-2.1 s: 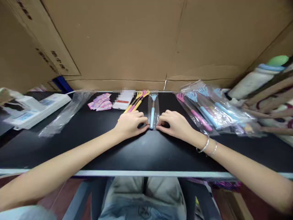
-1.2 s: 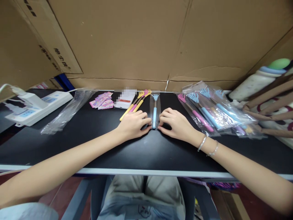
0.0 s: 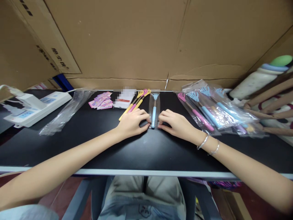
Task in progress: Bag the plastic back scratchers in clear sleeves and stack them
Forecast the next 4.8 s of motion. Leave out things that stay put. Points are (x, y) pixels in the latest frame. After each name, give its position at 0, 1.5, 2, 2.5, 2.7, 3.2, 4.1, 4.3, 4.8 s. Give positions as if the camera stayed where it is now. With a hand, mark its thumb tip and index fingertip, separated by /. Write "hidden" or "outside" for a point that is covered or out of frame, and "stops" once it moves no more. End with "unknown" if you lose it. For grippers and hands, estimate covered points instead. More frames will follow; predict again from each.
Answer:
right hand: (158, 126)/(160, 126) (160, 125)/(155, 123) (161, 125)/(155, 122) (163, 126)/(156, 125) (163, 126)/(156, 125) (165, 127)/(157, 125) stops

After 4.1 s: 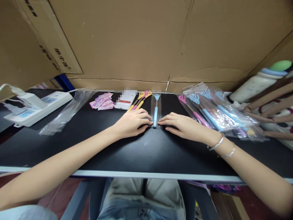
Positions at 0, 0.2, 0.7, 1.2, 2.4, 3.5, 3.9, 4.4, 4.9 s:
left hand: (148, 125)/(151, 125) (148, 127)/(152, 126) (147, 127)/(153, 126) (147, 126)/(153, 125) (147, 126)/(154, 125) (151, 126)/(152, 122) (149, 125)/(151, 121) (147, 122)/(148, 118) (151, 125)/(149, 116)
right hand: (166, 128)/(157, 125) (166, 128)/(157, 125) (167, 128)/(157, 125) (167, 128)/(157, 125) (167, 128)/(158, 125) (158, 122)/(158, 122) (155, 119)/(153, 117) (149, 118)/(150, 117) (156, 117)/(155, 117)

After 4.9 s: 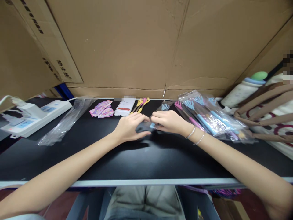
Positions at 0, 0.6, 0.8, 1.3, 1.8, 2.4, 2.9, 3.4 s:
blue back scratcher in clear sleeve: (158, 116) (157, 121) stops
left hand: (150, 131)/(148, 123) (152, 136)/(149, 137) (153, 136)/(152, 138) (154, 139)/(155, 139) (154, 142)/(156, 138) (154, 134)/(156, 130) (151, 134)/(157, 125) (152, 139)/(160, 127)
right hand: (155, 124)/(153, 123) (157, 134)/(159, 132) (159, 134)/(162, 134) (164, 135)/(164, 137) (164, 134)/(161, 134) (162, 129)/(160, 129) (165, 120)/(164, 119) (164, 120)/(162, 114)

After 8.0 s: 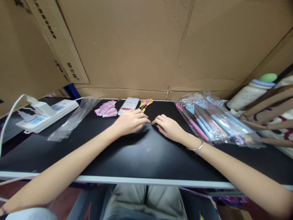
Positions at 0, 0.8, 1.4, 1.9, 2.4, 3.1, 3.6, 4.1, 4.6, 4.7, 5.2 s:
empty clear plastic sleeve: hidden (74, 116) (75, 115) (76, 112) (107, 106) (128, 122) (123, 121) stops
left hand: (144, 121)/(148, 121) (97, 106)/(90, 105) (96, 106)/(88, 103) (87, 98)/(88, 97) (127, 101)/(129, 100) (147, 122)/(147, 122) (151, 126)/(148, 125) stops
right hand: (158, 125)/(153, 126) (157, 125)/(153, 126) (157, 126)/(153, 126) (157, 126)/(153, 126) (156, 126)/(152, 126) (158, 120)/(156, 119) (154, 126)/(154, 127) stops

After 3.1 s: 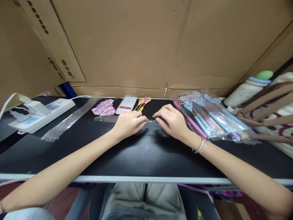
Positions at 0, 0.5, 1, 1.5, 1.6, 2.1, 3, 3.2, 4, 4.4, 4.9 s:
empty clear plastic sleeve: (126, 120) (121, 120) (120, 120) (120, 121) (120, 121) (120, 120) (121, 120) (121, 120) (143, 121) (140, 117) (141, 117)
left hand: (145, 121)/(145, 120) (149, 124)/(146, 123) (149, 124)/(146, 123) (148, 123)/(145, 124) (148, 123)/(145, 123) (148, 123)/(145, 123) (148, 124)/(145, 124) (148, 123)/(146, 123) (144, 117)/(143, 117) (141, 111)/(140, 113) (141, 112)/(141, 114)
right hand: (157, 119)/(154, 117) (153, 124)/(152, 126) (152, 124)/(152, 126) (152, 124)/(152, 125) (152, 124)/(153, 124) (152, 123)/(153, 125) (151, 124)/(152, 125) (152, 123)/(152, 124) (162, 112)/(163, 113) (165, 107)/(163, 108) (159, 114)/(159, 112)

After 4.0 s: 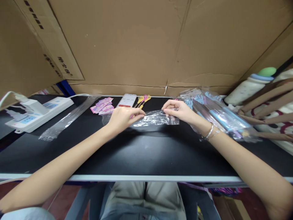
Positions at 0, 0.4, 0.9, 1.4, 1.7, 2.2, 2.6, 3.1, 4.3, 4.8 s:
empty clear plastic sleeve: (143, 120) (140, 115) (140, 116) (141, 117) (143, 118) (145, 119) (147, 120) (147, 120) (153, 112) (136, 115)
left hand: (143, 115)/(143, 115) (140, 109)/(140, 111) (141, 110)/(141, 112) (141, 111)/(142, 112) (143, 116)/(144, 113) (144, 119)/(146, 116) (146, 122)/(149, 117) (147, 119)/(151, 117) (136, 111)/(136, 113) (123, 115)/(124, 115)
right hand: (162, 110)/(163, 111) (165, 105)/(163, 106) (159, 112)/(159, 110) (160, 109)/(161, 108) (166, 103)/(167, 103) (168, 102)/(169, 102) (172, 97)/(172, 101) (161, 106)/(160, 109) (161, 112)/(160, 116) (173, 100)/(166, 116)

